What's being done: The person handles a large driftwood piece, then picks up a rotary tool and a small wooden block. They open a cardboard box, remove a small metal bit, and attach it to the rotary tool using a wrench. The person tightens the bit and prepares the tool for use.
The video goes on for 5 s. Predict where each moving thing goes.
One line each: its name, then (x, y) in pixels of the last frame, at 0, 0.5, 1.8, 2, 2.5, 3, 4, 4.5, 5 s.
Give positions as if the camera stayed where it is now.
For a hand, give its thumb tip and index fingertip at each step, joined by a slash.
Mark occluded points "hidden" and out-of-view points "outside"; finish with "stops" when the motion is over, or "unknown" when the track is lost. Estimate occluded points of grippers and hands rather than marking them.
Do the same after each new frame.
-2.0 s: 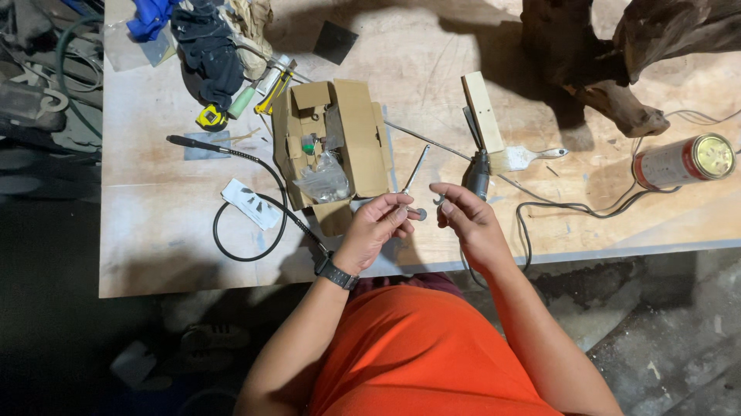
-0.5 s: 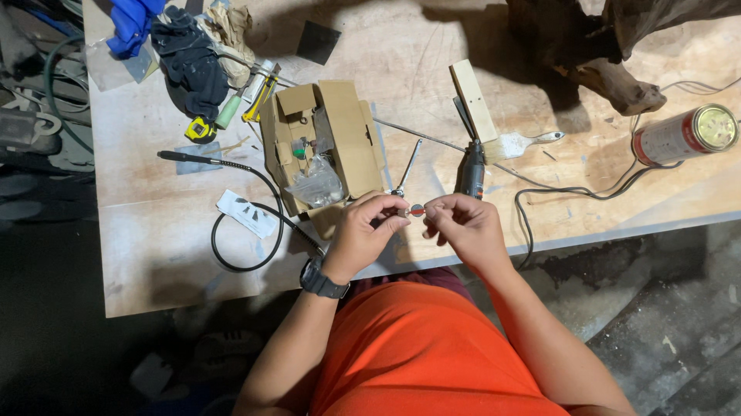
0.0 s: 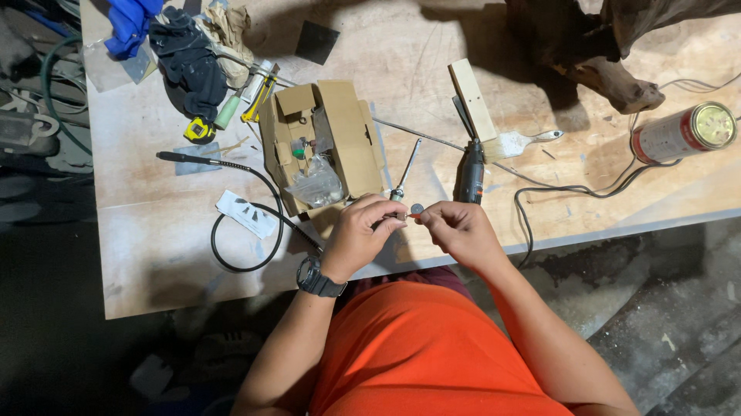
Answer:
small flat metal wrench: (415, 216) (414, 217) (409, 226) (408, 230) hidden hidden hidden hidden hidden
left hand: (405, 218)/(408, 209) (404, 219)/(406, 209) (401, 226)/(404, 224) (398, 227)/(399, 231) (393, 210)/(399, 233) (411, 235)/(407, 215) (399, 221)/(400, 211) (394, 207)/(393, 214) (404, 197)/(399, 227)
right hand: (428, 216)/(421, 226) (427, 218)/(419, 226) (416, 226)/(408, 233) (412, 229)/(403, 231) (426, 219)/(418, 208) (415, 228)/(414, 225) (419, 216)/(416, 221) (417, 215)/(414, 220) (429, 212)/(422, 219)

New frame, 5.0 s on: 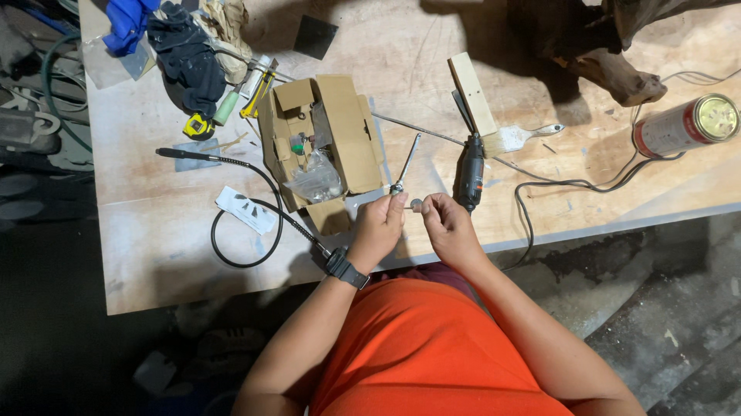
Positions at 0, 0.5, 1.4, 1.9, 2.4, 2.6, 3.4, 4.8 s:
small metal mandrel bit: (409, 208) (408, 208) hidden hidden hidden (409, 213) (452, 195) (428, 189)
left hand: (402, 191)/(398, 222) (403, 195)/(403, 217) (390, 200)/(396, 217) (386, 213)/(391, 224) (400, 216)/(396, 227) (407, 220)/(404, 229) (403, 209)/(404, 206) (422, 180)/(425, 175)
right hand: (427, 207)/(421, 213) (425, 208)/(421, 216) (421, 194)/(427, 190) (428, 186)/(430, 184) (425, 191)/(422, 177) (407, 222)/(400, 191) (457, 191)/(453, 189) (433, 186)/(434, 185)

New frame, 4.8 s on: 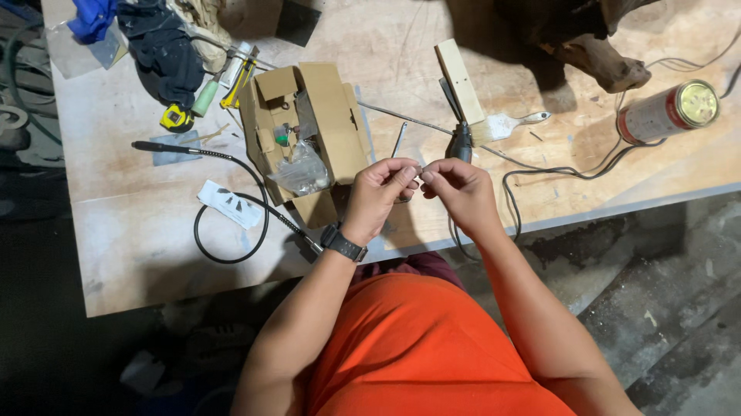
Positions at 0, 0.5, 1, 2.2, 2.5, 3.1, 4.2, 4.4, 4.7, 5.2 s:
small metal mandrel bit: (418, 177) (420, 179) (418, 185) (416, 176) (415, 178) (418, 178) (409, 185) (408, 185) (408, 187) (407, 191)
left hand: (412, 168)/(415, 163) (414, 180)/(417, 168) (412, 186)/(417, 173) (410, 183)/(415, 171) (409, 182)/(414, 175) (410, 180)/(417, 175) (407, 187)/(407, 174) (410, 191)/(410, 174) (403, 192)/(405, 169) (398, 196)/(405, 179)
right hand: (424, 174)/(424, 173) (427, 180)/(424, 171) (423, 186)/(421, 183) (421, 182)/(421, 177) (422, 184)/(420, 178) (427, 179)/(422, 183) (415, 188)/(415, 184) (414, 189)/(414, 186) (413, 189)/(413, 180) (413, 192)/(412, 192)

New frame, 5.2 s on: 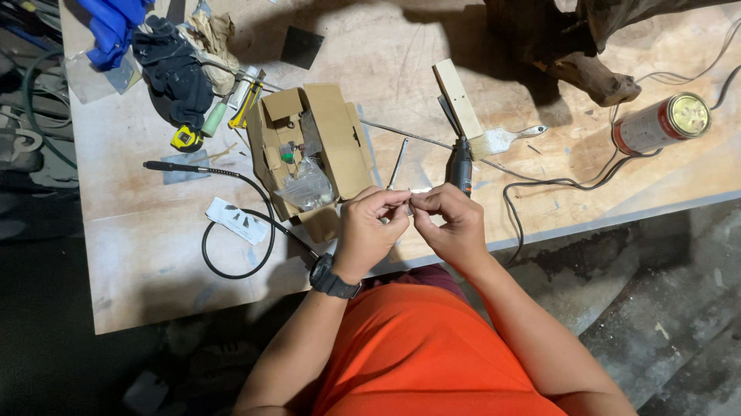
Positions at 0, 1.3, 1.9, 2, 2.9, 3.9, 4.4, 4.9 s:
small metal mandrel bit: (410, 205) (408, 186) (412, 202) (412, 204) (409, 210) (410, 218) (405, 218) (412, 215)
left hand: (402, 209)/(408, 192) (399, 194)/(407, 180) (413, 206)/(409, 188) (414, 208)/(409, 188) (410, 212)/(409, 199) (408, 218)/(406, 205) (400, 212)/(403, 207) (410, 210)/(413, 204)
right hand: (415, 205)/(415, 205) (410, 193)/(407, 192) (425, 205)/(423, 198) (422, 208)/(420, 200) (413, 212)/(415, 206) (412, 218)/(416, 217) (406, 222)/(411, 222) (416, 216)/(421, 221)

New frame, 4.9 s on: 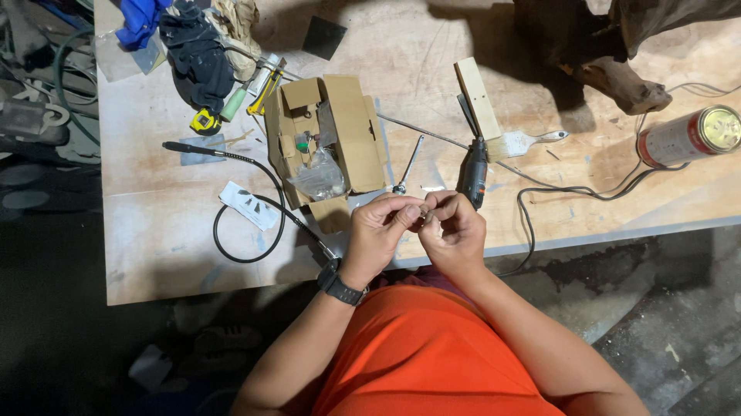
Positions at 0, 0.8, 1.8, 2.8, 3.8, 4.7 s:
small metal mandrel bit: (424, 213) (364, 196) (371, 159) (360, 169) (368, 166) (382, 168)
screwdriver with pale green handle: (404, 177) (396, 184) (408, 206) (402, 223) (404, 226) (445, 193)
left hand: (422, 207)/(425, 202) (358, 196)/(362, 188) (367, 151)/(374, 147) (349, 153)/(363, 153) (356, 150)/(370, 149) (370, 156)/(371, 149)
right hand: (427, 214)/(432, 220) (402, 173)/(399, 169) (397, 198)/(385, 171) (379, 197)/(371, 179) (380, 186)/(368, 176) (433, 160)/(425, 154)

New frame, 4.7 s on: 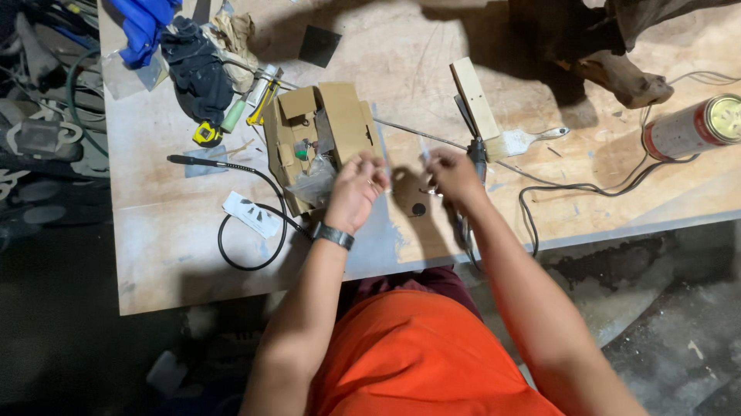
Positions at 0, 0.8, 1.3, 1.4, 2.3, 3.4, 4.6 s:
small metal mandrel bit: (380, 173) (402, 192) (422, 197) (425, 200) (446, 202) (439, 216) (452, 213)
screwdriver with pale green handle: (442, 196) (416, 137) (424, 145) stops
left hand: (366, 162)/(368, 155) (413, 198)/(407, 181) (423, 205)/(422, 197) (427, 206)/(425, 202) (394, 221)/(392, 212) (426, 227)/(430, 212) (414, 218)/(412, 216)
right hand: (429, 163)/(422, 158) (406, 132)/(409, 124) (423, 204)/(420, 181) (425, 207)/(421, 188) (446, 199)/(449, 199) (440, 216)/(439, 215) (453, 212)/(456, 214)

